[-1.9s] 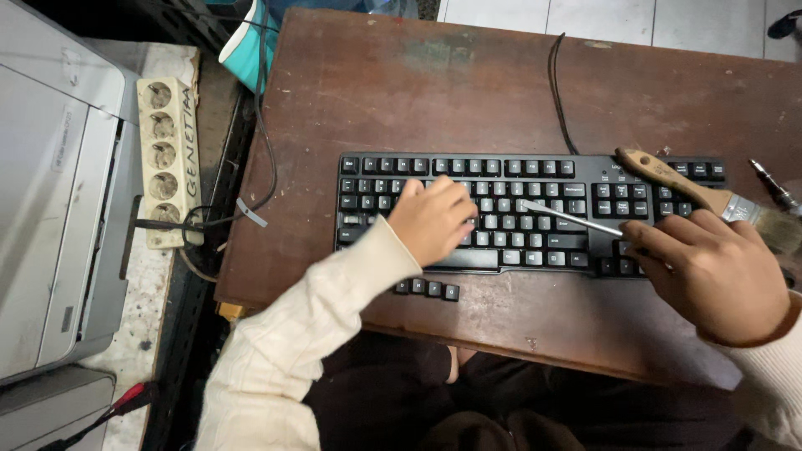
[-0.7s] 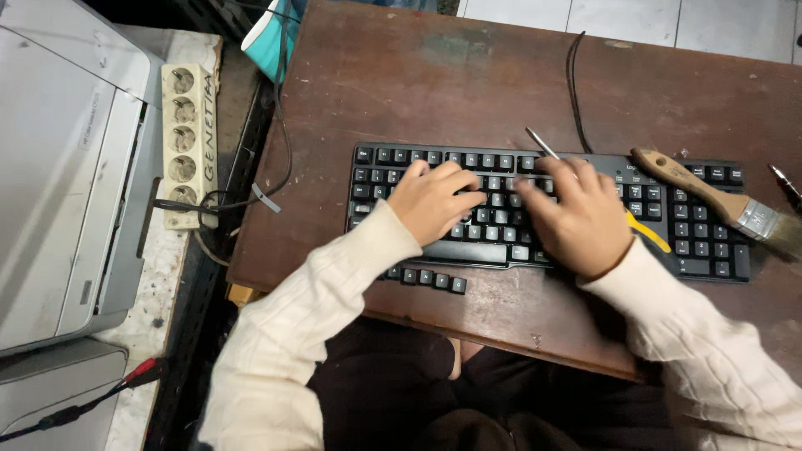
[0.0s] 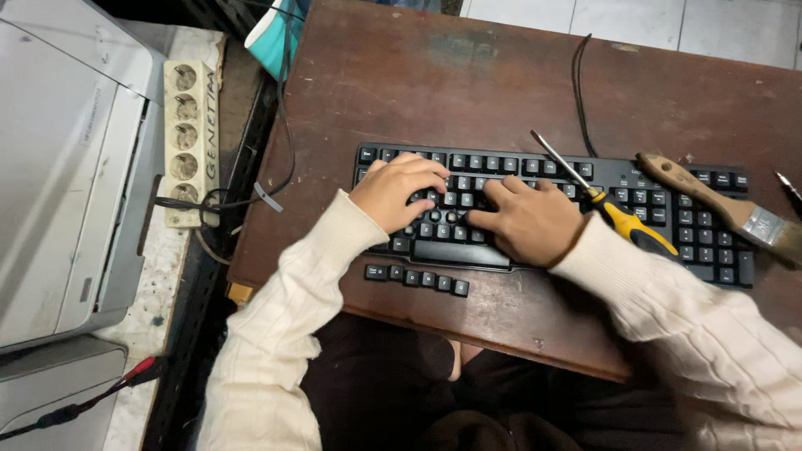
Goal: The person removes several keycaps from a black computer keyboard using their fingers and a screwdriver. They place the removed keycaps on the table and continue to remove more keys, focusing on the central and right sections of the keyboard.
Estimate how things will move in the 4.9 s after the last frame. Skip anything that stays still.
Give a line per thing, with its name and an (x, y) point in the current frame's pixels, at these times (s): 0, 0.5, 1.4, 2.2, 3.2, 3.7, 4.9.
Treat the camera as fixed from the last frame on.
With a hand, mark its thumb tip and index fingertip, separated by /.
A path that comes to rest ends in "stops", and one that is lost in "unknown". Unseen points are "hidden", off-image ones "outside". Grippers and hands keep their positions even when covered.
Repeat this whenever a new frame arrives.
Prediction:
small black keycap: hidden hidden hidden hidden (481, 203) (473, 211) (471, 220)
left hand: (431, 205)/(440, 195) (432, 205)/(441, 195) (434, 207)/(443, 195) (434, 206)/(443, 195) (467, 213)/(471, 199) (462, 210)/(465, 207) (461, 215)/(455, 222)
right hand: (498, 227)/(477, 216) (490, 231)/(468, 218) (495, 226)/(469, 221) (574, 197)/(569, 197) (494, 202)/(491, 206) (483, 219)/(475, 200) (483, 225)/(474, 227)

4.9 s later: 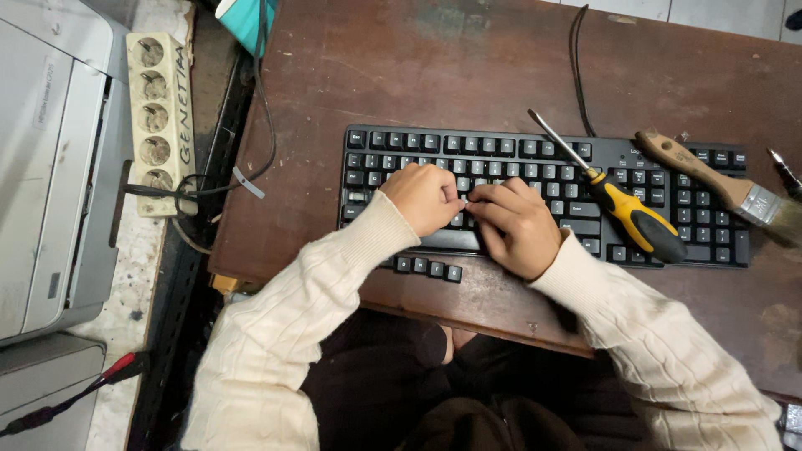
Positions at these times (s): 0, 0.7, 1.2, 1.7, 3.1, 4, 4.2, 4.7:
small black keycap: (454, 273) (454, 273) (452, 270) (447, 198) stops
left hand: (454, 201)/(448, 209) (448, 190)/(468, 197) (437, 186)/(456, 187) (425, 197)/(424, 204) (435, 196)/(434, 204) (443, 193)/(435, 205) (440, 195)/(436, 204) (432, 198)/(434, 203)
right hand: (477, 212)/(469, 214) (488, 242)/(480, 239) (455, 285)/(454, 277) (447, 209)/(446, 206) (455, 205)/(451, 204) (453, 200)/(451, 200) (448, 205)/(446, 204) (454, 214)/(449, 213)

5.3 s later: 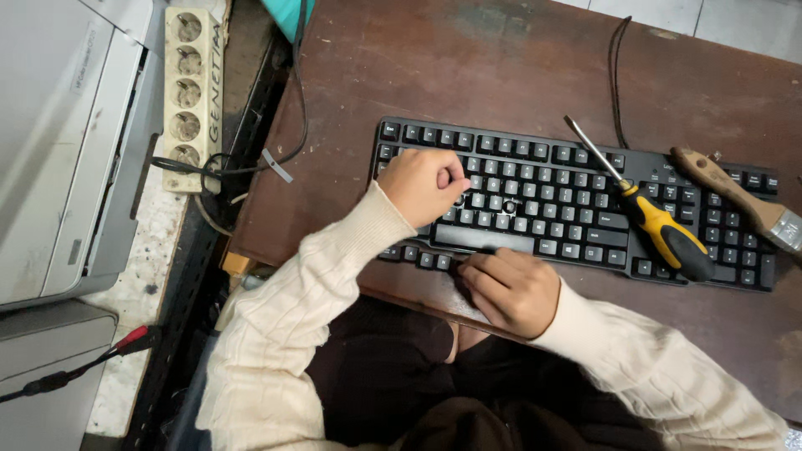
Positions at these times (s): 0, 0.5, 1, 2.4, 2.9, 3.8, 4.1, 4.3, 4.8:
small black keycap: (459, 267) (457, 266) (461, 267) (484, 286) (470, 174) (472, 185) (470, 188) (461, 195) (459, 195)
left hand: (459, 184)/(458, 186) (460, 172)/(455, 176) (458, 170)/(455, 174) (464, 169)/(452, 176) (463, 176)/(466, 161) (461, 187)/(469, 180) (456, 183)/(465, 180) (436, 181)/(441, 184) (447, 190)/(449, 194)
right hand: (466, 281)/(464, 276) (459, 287)/(461, 277) (465, 285)/(468, 279) (512, 307)/(486, 283) (471, 182)/(462, 164) (479, 185)/(475, 178) (477, 194)/(478, 181) (468, 206)/(466, 198) (464, 204)/(459, 200)

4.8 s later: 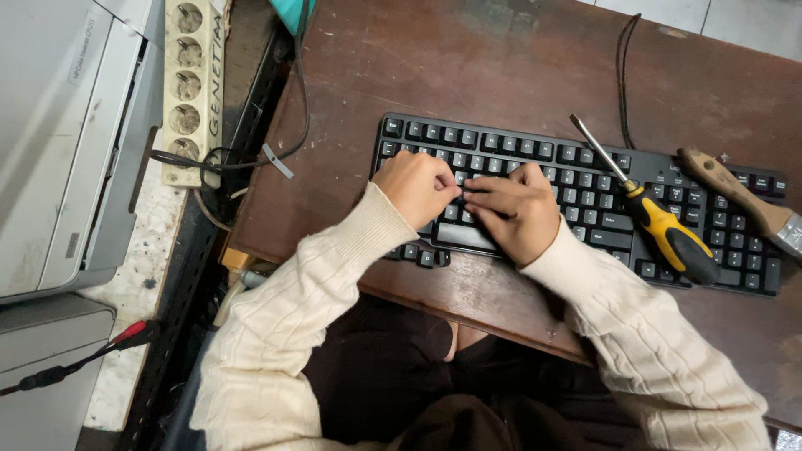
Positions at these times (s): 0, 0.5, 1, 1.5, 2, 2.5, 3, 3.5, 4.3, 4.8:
small black keycap: (442, 258) (442, 258) (442, 258) (442, 258) (442, 261) (440, 260) (456, 263) (463, 265) (455, 202) (444, 185)
left hand: (451, 188)/(452, 192) (452, 194)/(455, 194) (448, 192)/(448, 197) (449, 190)/(448, 198) (445, 170)/(444, 168) (448, 171)/(446, 169) (446, 170)/(445, 168) (448, 171)/(444, 171) (428, 177)/(430, 184) (431, 176)/(433, 184)
right hand: (467, 202)/(463, 198) (471, 204)/(464, 205) (470, 202)/(461, 201) (473, 207)/(462, 205) (444, 267)/(440, 255) (441, 266)/(440, 257) (467, 276)/(466, 269) (471, 281)/(464, 270) (465, 207)/(465, 200) (445, 193)/(445, 193)

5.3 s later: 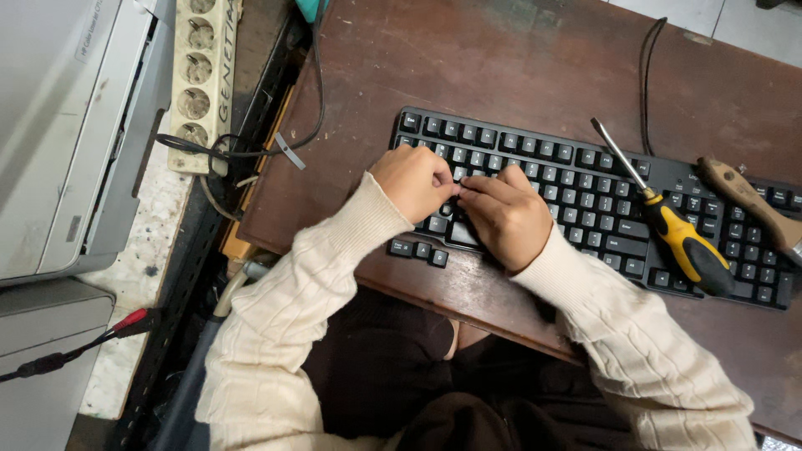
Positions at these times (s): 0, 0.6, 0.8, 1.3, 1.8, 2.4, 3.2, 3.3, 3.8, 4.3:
small black keycap: (439, 258) (439, 258) (439, 258) (439, 260) (443, 184) (444, 184) (439, 186) stops
left hand: (447, 185)/(450, 191) (441, 177)/(442, 183) (448, 178)/(443, 183) (444, 172)/(437, 179) (428, 170)/(425, 174) (432, 176)/(431, 179) (429, 183)/(430, 186) (431, 183)/(431, 187) (430, 182)/(426, 191) (433, 175)/(432, 176)
right hand: (459, 194)/(456, 194) (500, 189)/(487, 181) (451, 256)/(449, 247) (440, 273)/(442, 269) (451, 190)/(449, 184) (447, 190)/(446, 187) (444, 194)/(441, 194) (444, 194)/(442, 192) (443, 200)/(442, 195) (433, 256)/(426, 247)

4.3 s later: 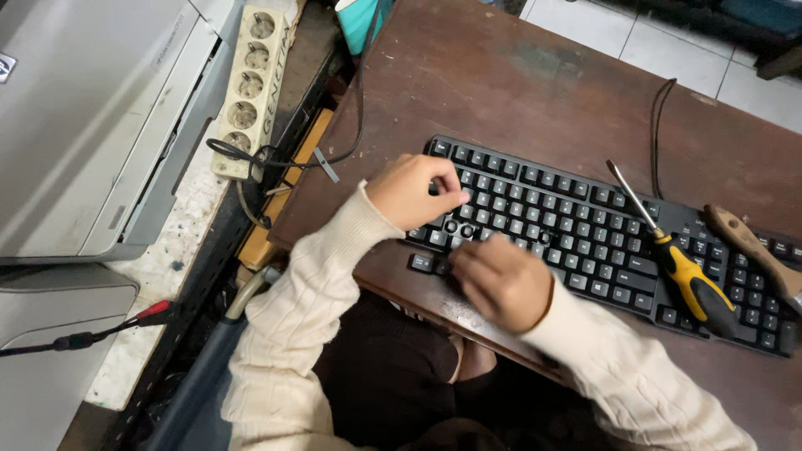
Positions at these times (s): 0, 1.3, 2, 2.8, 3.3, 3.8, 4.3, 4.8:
small black keycap: (442, 267) (447, 201) (450, 204) stops
wide black keycap: (421, 262) (421, 262) (421, 262) (421, 262) (417, 260) (450, 228) (480, 198) (444, 201)
left hand: (462, 195)/(461, 197) (437, 196)/(434, 198) (443, 203)/(441, 202) (439, 202)/(437, 203) (425, 189)/(422, 188) (428, 171)/(419, 179) (420, 170)/(414, 179) (421, 172)/(418, 178)
right hand: (456, 271)/(450, 262) (456, 210)/(453, 203) (460, 211)/(453, 212) (464, 218)/(455, 208) (419, 275)/(417, 270) (430, 275)/(423, 268) (495, 209)/(492, 193) (447, 212)/(448, 201)

